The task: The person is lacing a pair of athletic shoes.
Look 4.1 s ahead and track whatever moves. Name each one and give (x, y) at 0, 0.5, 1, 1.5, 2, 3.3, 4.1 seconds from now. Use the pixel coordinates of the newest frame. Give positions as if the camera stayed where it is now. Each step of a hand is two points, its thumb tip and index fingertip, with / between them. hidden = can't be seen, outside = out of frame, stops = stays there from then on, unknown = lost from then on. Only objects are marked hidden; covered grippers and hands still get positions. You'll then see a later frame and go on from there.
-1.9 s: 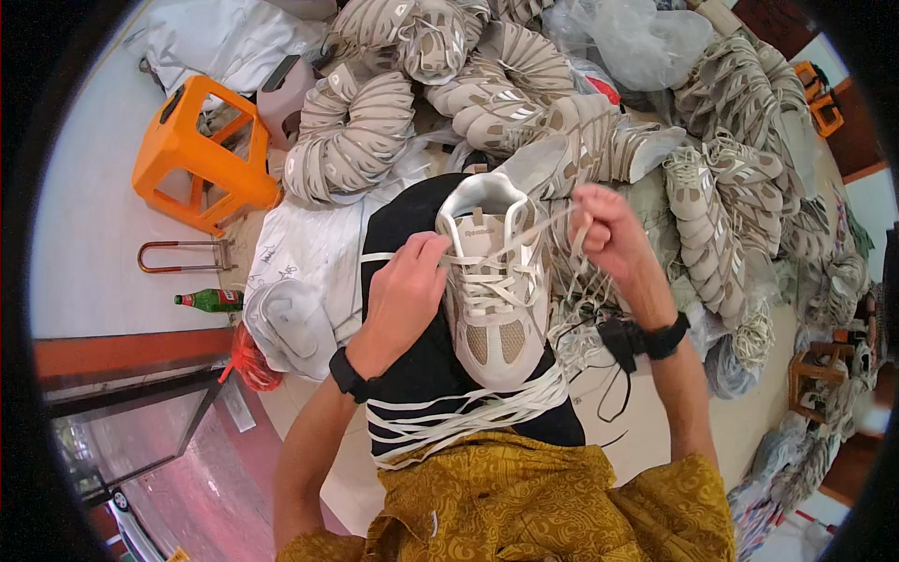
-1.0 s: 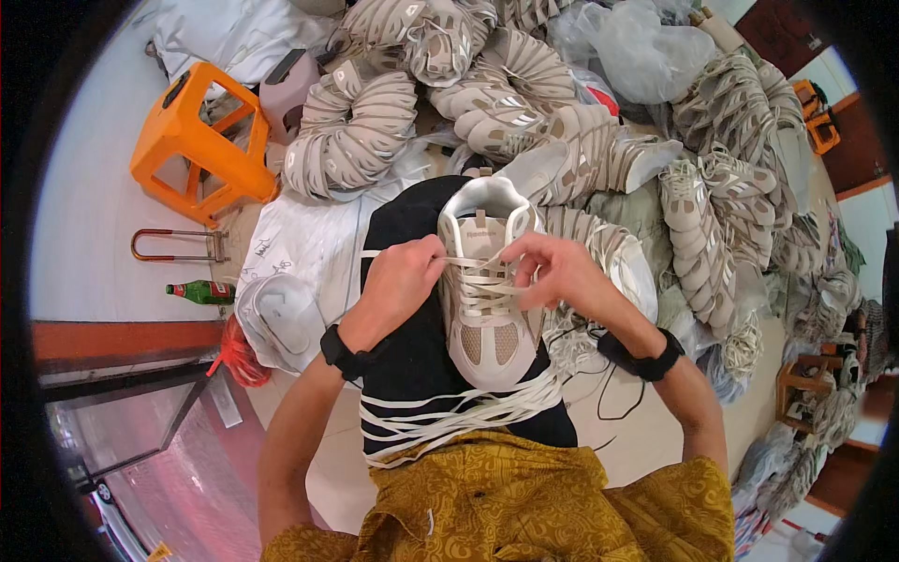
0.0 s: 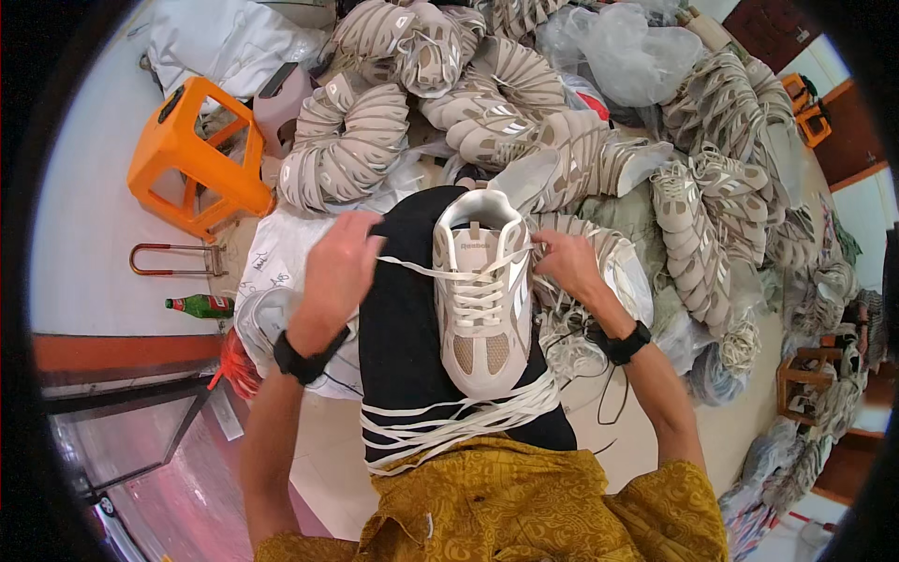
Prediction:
flat cream shoelace: (478, 284) (478, 289) (466, 291) (450, 279) (470, 297) (480, 296) (477, 301)
left hand: (380, 242)/(380, 229) (474, 246)/(473, 245) (181, 231)/(190, 226) (156, 271)/(164, 267) (123, 305)/(128, 298) (456, 267)/(469, 252) (453, 281)/(454, 281)
right hand: (542, 262)/(536, 241) (560, 246)/(555, 243) (509, 253)/(487, 236) (456, 292)/(440, 261) (794, 190)/(788, 178) (498, 272)/(506, 272) (489, 274)/(494, 273)

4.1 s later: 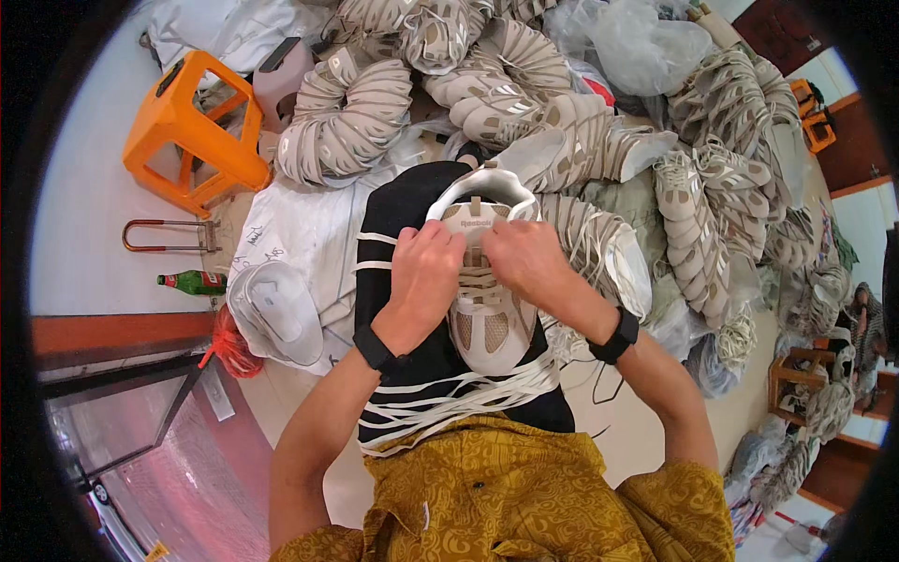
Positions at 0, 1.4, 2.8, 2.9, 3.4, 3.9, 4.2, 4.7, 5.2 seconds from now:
flat cream shoelace: (479, 275) (482, 279) (486, 278) (485, 280) (486, 288) (491, 294) (491, 296) (487, 280) (489, 280)
left hand: (455, 255)/(457, 254) (457, 255)/(461, 250) (467, 254)/(473, 246) (466, 255)/(472, 247) (465, 280)/(472, 259) (472, 291)/(475, 267) (471, 294)/(475, 271) (465, 247)/(469, 243) (472, 256)/(471, 253)
right hand: (493, 249)/(497, 248) (490, 257)/(487, 249) (490, 254)/(489, 245) (491, 255)/(487, 242) (476, 251)/(476, 240) (478, 257)/(481, 244) (473, 261)/(477, 251) (484, 240)/(486, 228) (519, 240)/(508, 232)

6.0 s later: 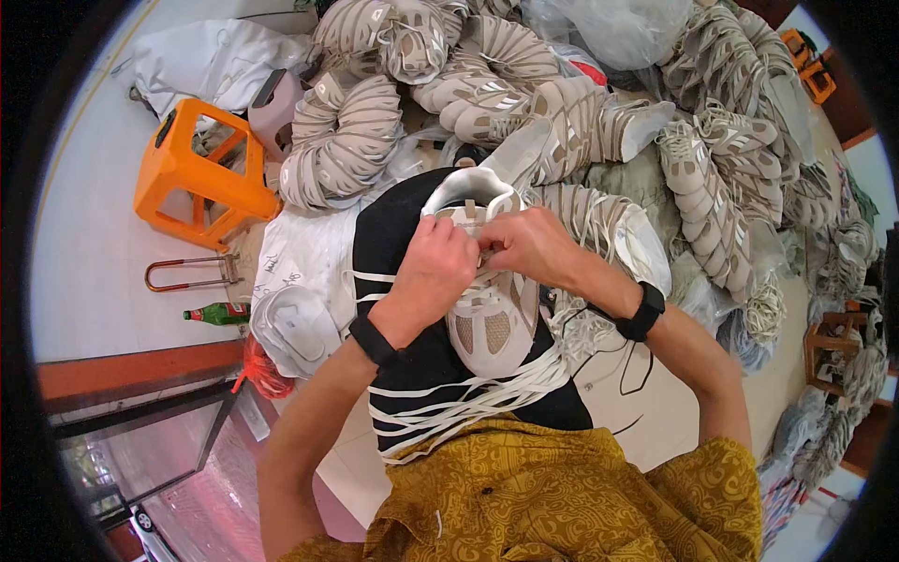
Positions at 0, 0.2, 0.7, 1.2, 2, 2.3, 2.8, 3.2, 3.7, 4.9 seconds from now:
flat cream shoelace: (480, 284) (481, 285) (474, 266) (468, 266) (487, 263) (478, 277) (475, 276) (475, 278) (479, 283) (482, 261)
left hand: (463, 259)/(460, 254) (463, 260)/(459, 253) (337, 244)/(338, 234) (156, 314)/(153, 312) (468, 273)/(454, 262) (455, 261)/(453, 252) (447, 268)/(445, 249) (446, 256)/(444, 253) (446, 265)/(447, 256) (458, 253)/(464, 240)
right hand: (493, 260)/(487, 248) (483, 263)/(488, 254) (551, 211)/(546, 213) (776, 146)/(768, 152) (667, 192)/(663, 168) (474, 257)/(455, 235) (478, 257)/(457, 228) (470, 251)/(451, 229) (468, 269)/(468, 254) (569, 195)/(573, 193)

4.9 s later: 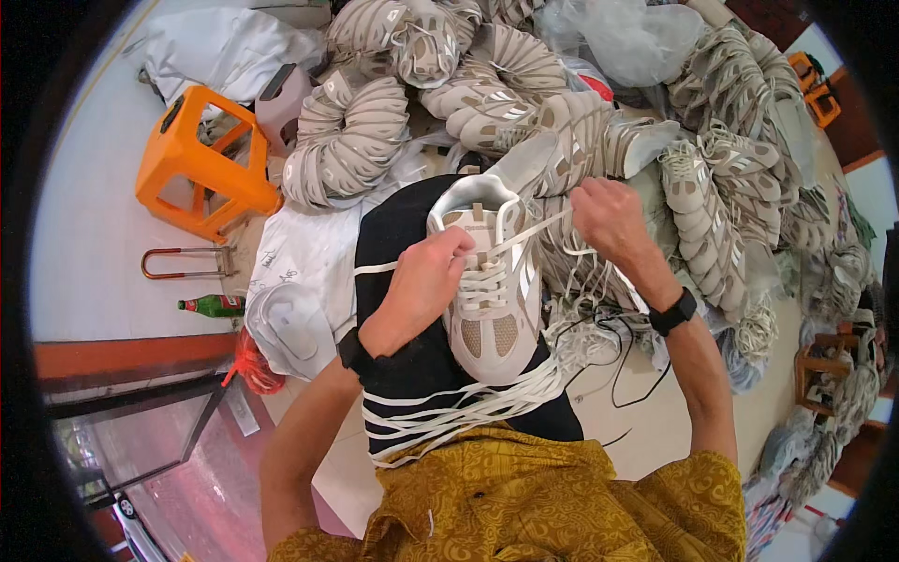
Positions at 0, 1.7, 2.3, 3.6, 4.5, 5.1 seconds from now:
flat cream shoelace: (485, 270) (487, 278) (488, 288) (472, 278) stops
left hand: (461, 260)/(468, 248) (473, 265)/(475, 257) (473, 272)/(476, 264) (428, 247)/(420, 247) (414, 268)/(414, 264) (291, 213)/(310, 201)
right hand: (574, 209)/(577, 208) (510, 270)/(509, 251) (502, 280)/(505, 279) (498, 271)/(504, 268) (519, 269)/(526, 265) (656, 220)/(643, 212)

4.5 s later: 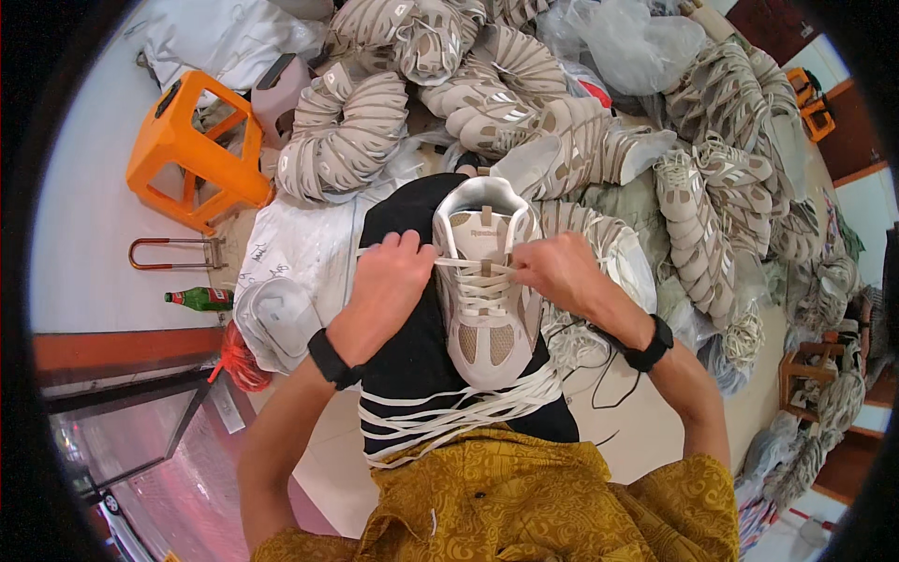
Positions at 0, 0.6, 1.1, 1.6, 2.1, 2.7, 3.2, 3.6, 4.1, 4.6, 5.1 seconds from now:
flat cream shoelace: (480, 275) (482, 278) (482, 278) (482, 276) (475, 292) (476, 296) (482, 284) (477, 282) (479, 284) (481, 306) (472, 297)
left hand: (416, 267)/(417, 263) (293, 206)/(312, 194) (145, 294)/(135, 289) (301, 234)/(313, 226) (439, 267)/(438, 264) (443, 267)/(443, 267) (440, 266)/(443, 264) (442, 273)/(444, 262) (453, 272)/(452, 272) (486, 255)/(487, 255) (464, 266)/(455, 271)
right hand: (521, 272)/(528, 268) (654, 229)/(642, 219) (789, 275)/(787, 267) (618, 225)/(609, 223) (481, 288)/(477, 280) (490, 298)/(485, 292) (536, 293)/(531, 290) (527, 270)/(524, 271) (510, 273)/(510, 270) (507, 270)/(513, 269) (503, 270)/(496, 240)

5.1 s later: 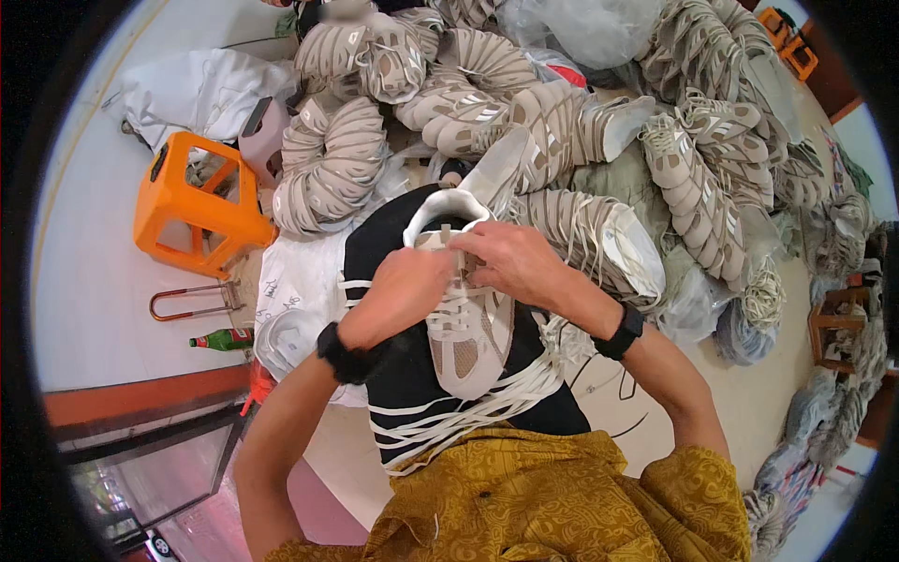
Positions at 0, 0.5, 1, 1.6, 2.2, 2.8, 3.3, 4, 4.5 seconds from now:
beige and white sneaker: (464, 295) (458, 294) (457, 290) (472, 286) stops
flat cream shoelace: (452, 303) (436, 306) (430, 278) (455, 276) (453, 276) (457, 276) (464, 270) (454, 279) (456, 279)
left hand: (440, 274)/(434, 280) (376, 274)/(397, 276) (273, 246)/(292, 231) (195, 284)/(199, 276) (267, 234)/(273, 226) (224, 274)/(228, 264) (222, 285)/(223, 272) (200, 293)/(203, 287) (254, 261)/(260, 248)
right hand: (478, 272)/(466, 244) (425, 297)/(413, 274) (542, 197)/(532, 202) (728, 151)/(716, 149) (487, 267)/(472, 256) (486, 273)/(484, 270) (488, 260)/(491, 258) (746, 166)/(736, 164) (621, 192)/(615, 197)

